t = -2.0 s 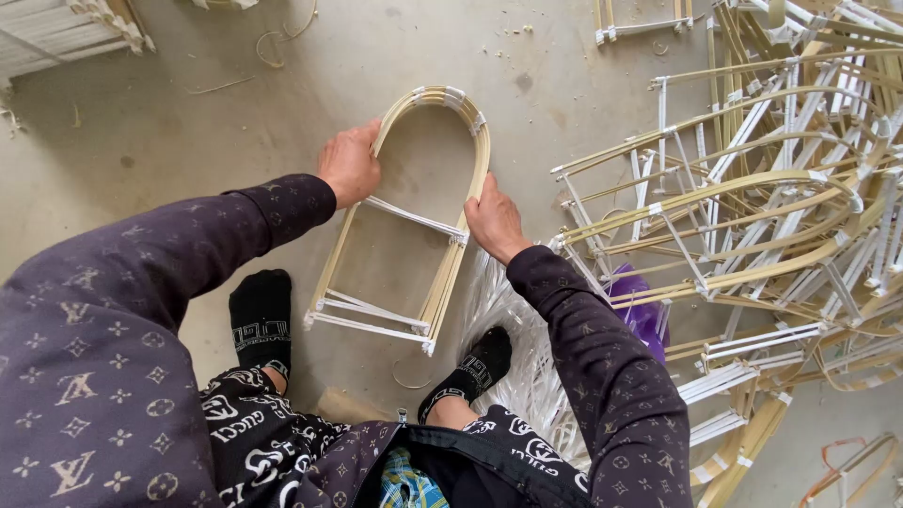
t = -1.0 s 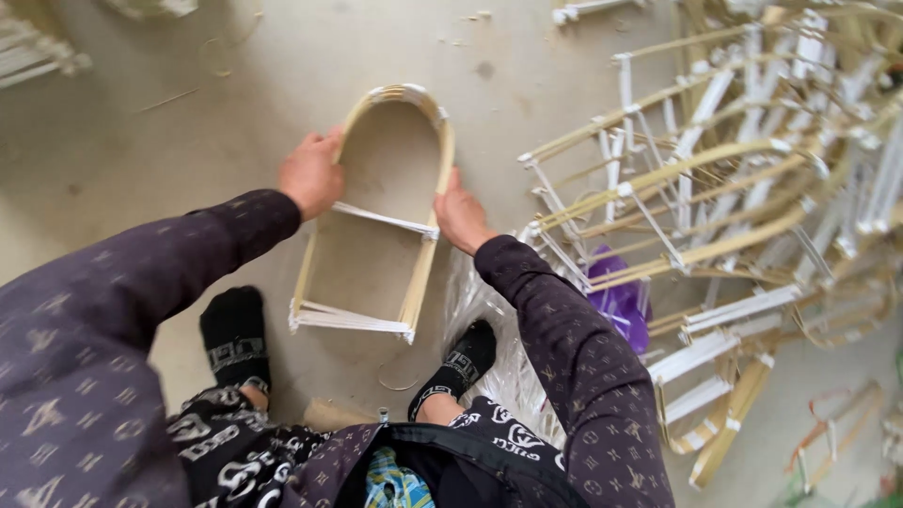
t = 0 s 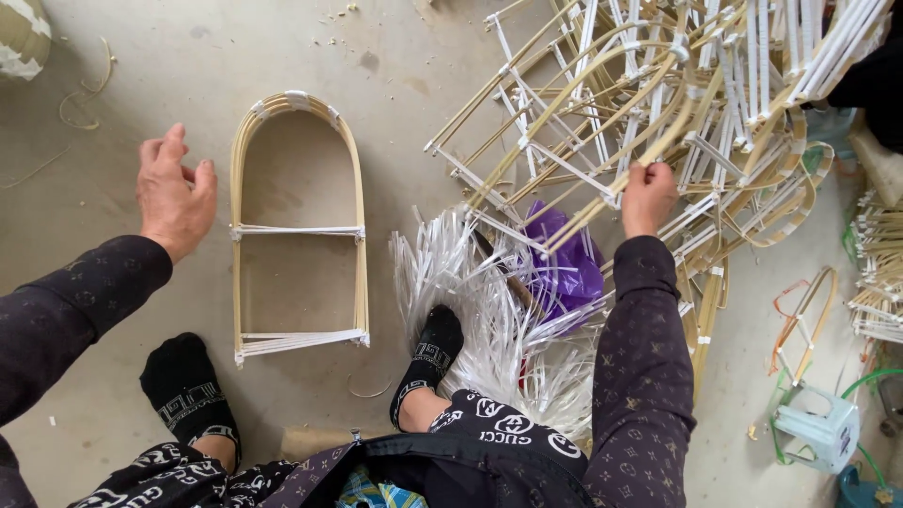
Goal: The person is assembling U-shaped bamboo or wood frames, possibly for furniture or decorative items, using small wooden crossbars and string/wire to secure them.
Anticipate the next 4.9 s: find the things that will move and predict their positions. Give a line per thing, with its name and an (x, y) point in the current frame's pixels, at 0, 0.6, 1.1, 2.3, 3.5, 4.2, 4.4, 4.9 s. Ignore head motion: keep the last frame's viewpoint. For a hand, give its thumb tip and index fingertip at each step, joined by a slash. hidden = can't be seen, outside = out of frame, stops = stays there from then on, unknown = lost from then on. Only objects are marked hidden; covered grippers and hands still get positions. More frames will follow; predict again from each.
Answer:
U-shaped bamboo frame with white crossbars: (581, 152) (404, 152) (286, 240) (288, 238) (286, 230) (286, 230) (286, 230) hidden
U-shaped bamboo frame with white crossbars: hidden hidden hidden hidden (559, 67) (347, 191) (321, 217) (300, 235)
left hand: (206, 166)/(179, 127) (306, 149)/(276, 56) (237, 186)/(252, 151) (227, 201)/(222, 167) (199, 132)/(169, 87) (239, 126)/(232, 73) (224, 150)/(228, 113) (225, 192)/(223, 157)
right hand: (637, 164)/(641, 174) (500, 83)/(503, 63) (374, 182)/(383, 194) (359, 193)/(371, 182) (613, 67)/(605, 64) (414, 156)/(420, 111) (370, 182)/(397, 106) (361, 194)/(366, 157)

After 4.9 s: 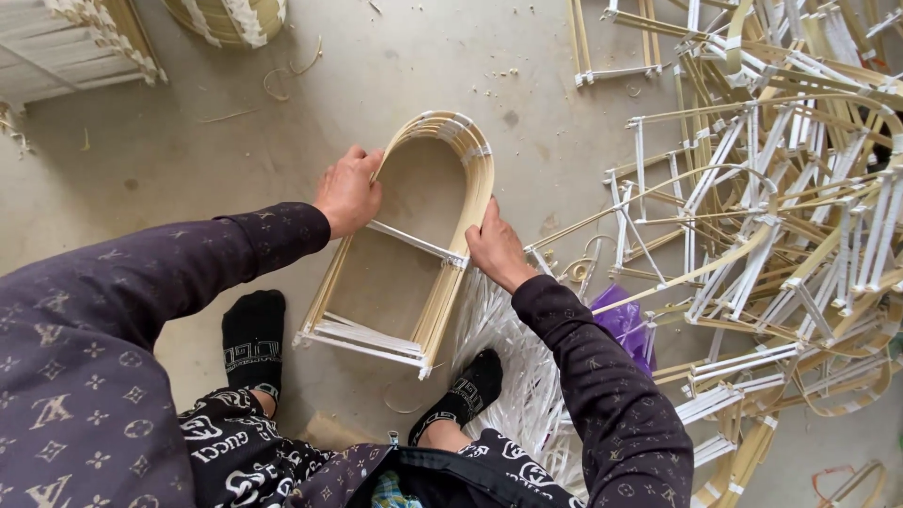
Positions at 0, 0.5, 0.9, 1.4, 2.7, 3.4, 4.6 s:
U-shaped bamboo frame with white crossbars: (652, 251) (652, 251) (652, 251) (682, 258) (413, 233) (414, 231) (400, 232)
left hand: (373, 184)/(383, 156) (372, 186)/(381, 153) (382, 182)/(375, 140) (362, 140)/(345, 109) (370, 183)/(381, 146) (371, 181)/(382, 143) unknown
right hand: (474, 226)/(490, 196) (472, 225)/(490, 201) (477, 218)/(508, 190) (692, 275)/(697, 283) (477, 229)/(490, 195) (476, 230)/(491, 201) (719, 415)/(745, 422)

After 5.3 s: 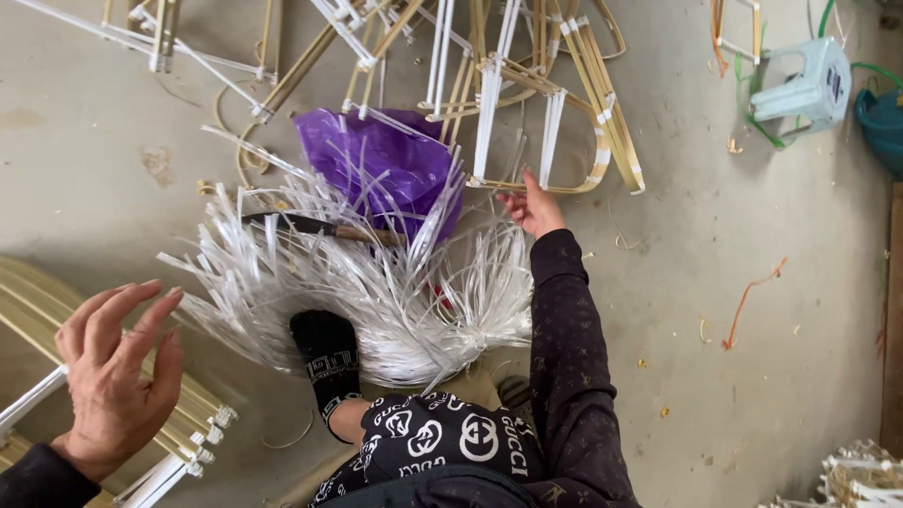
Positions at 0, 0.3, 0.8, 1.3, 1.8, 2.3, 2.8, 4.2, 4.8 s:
bunch of U-shaped bamboo frames: (536, 127) (546, 155) (480, 79) outside outside outside (32, 372) (302, 233) (308, 242)
left hand: (172, 334)/(176, 294) (137, 373)/(135, 324) outside outside outside outside outside outside outside
right hand: (528, 170)/(512, 190) (541, 203)/(534, 207) (449, 199)/(435, 171) (52, 477)/(50, 428) outside/(6, 393) outside outside (233, 135)/(222, 124) (240, 158)/(237, 150)

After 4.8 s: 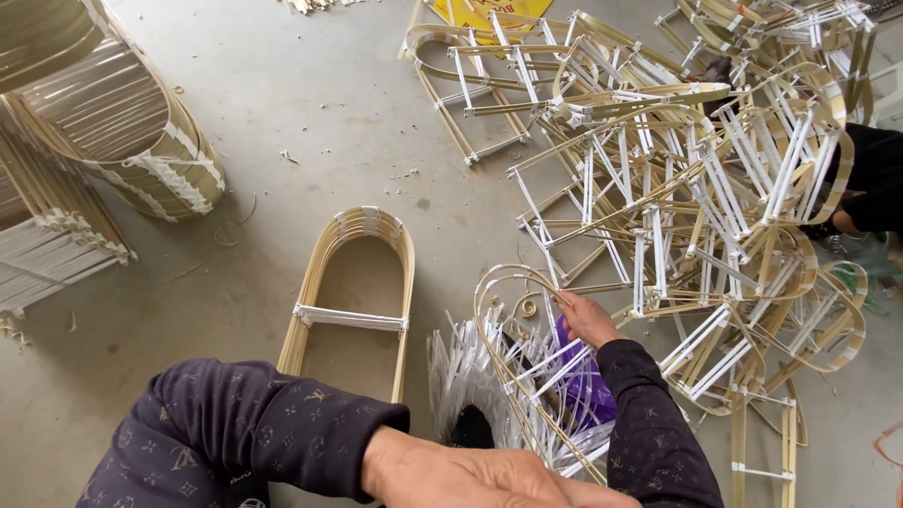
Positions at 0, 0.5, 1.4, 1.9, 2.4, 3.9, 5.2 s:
bunch of U-shaped bamboo frames: (550, 370) (556, 386) (543, 387) stops
left hand: (552, 505)/outside (501, 257)/(530, 282) (528, 496)/outside (448, 487)/(473, 491) (297, 328)/(319, 341) outside outside
right hand: (560, 306)/(554, 302) (559, 317)/(554, 315) (552, 323)/(547, 321) (554, 326)/(547, 323) (556, 325)/(548, 317) (556, 323)/(552, 323) (556, 323)/(554, 325)

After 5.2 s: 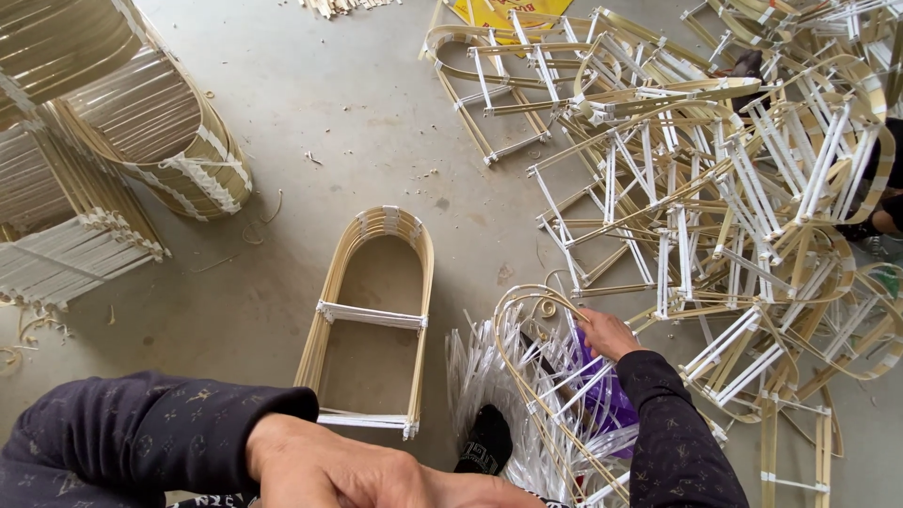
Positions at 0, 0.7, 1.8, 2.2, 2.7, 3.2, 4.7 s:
left hand: outside outside outside (478, 326)/(496, 333) (474, 280)/(491, 288) (505, 379)/(484, 378) outside

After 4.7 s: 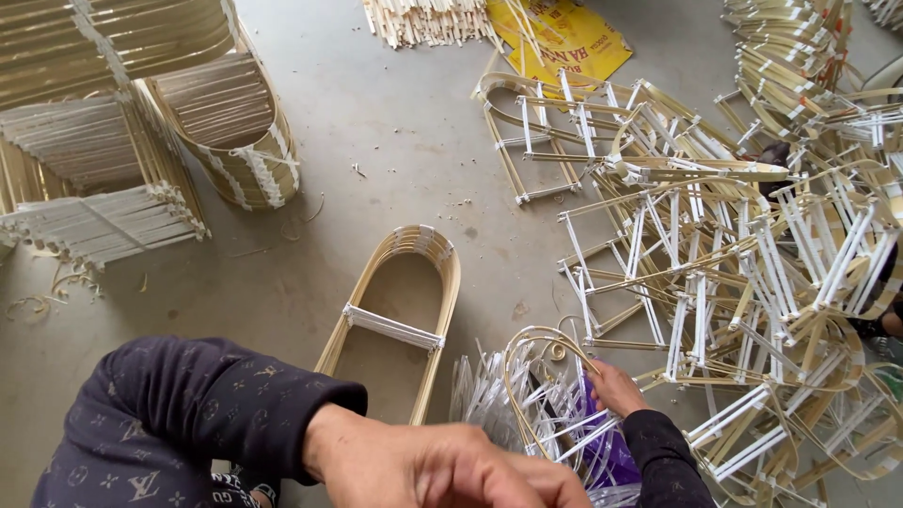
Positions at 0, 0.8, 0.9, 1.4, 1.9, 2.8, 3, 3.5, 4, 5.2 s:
left hand: outside (499, 277)/(519, 291) (501, 279)/(516, 292) (581, 500)/(578, 498) unknown

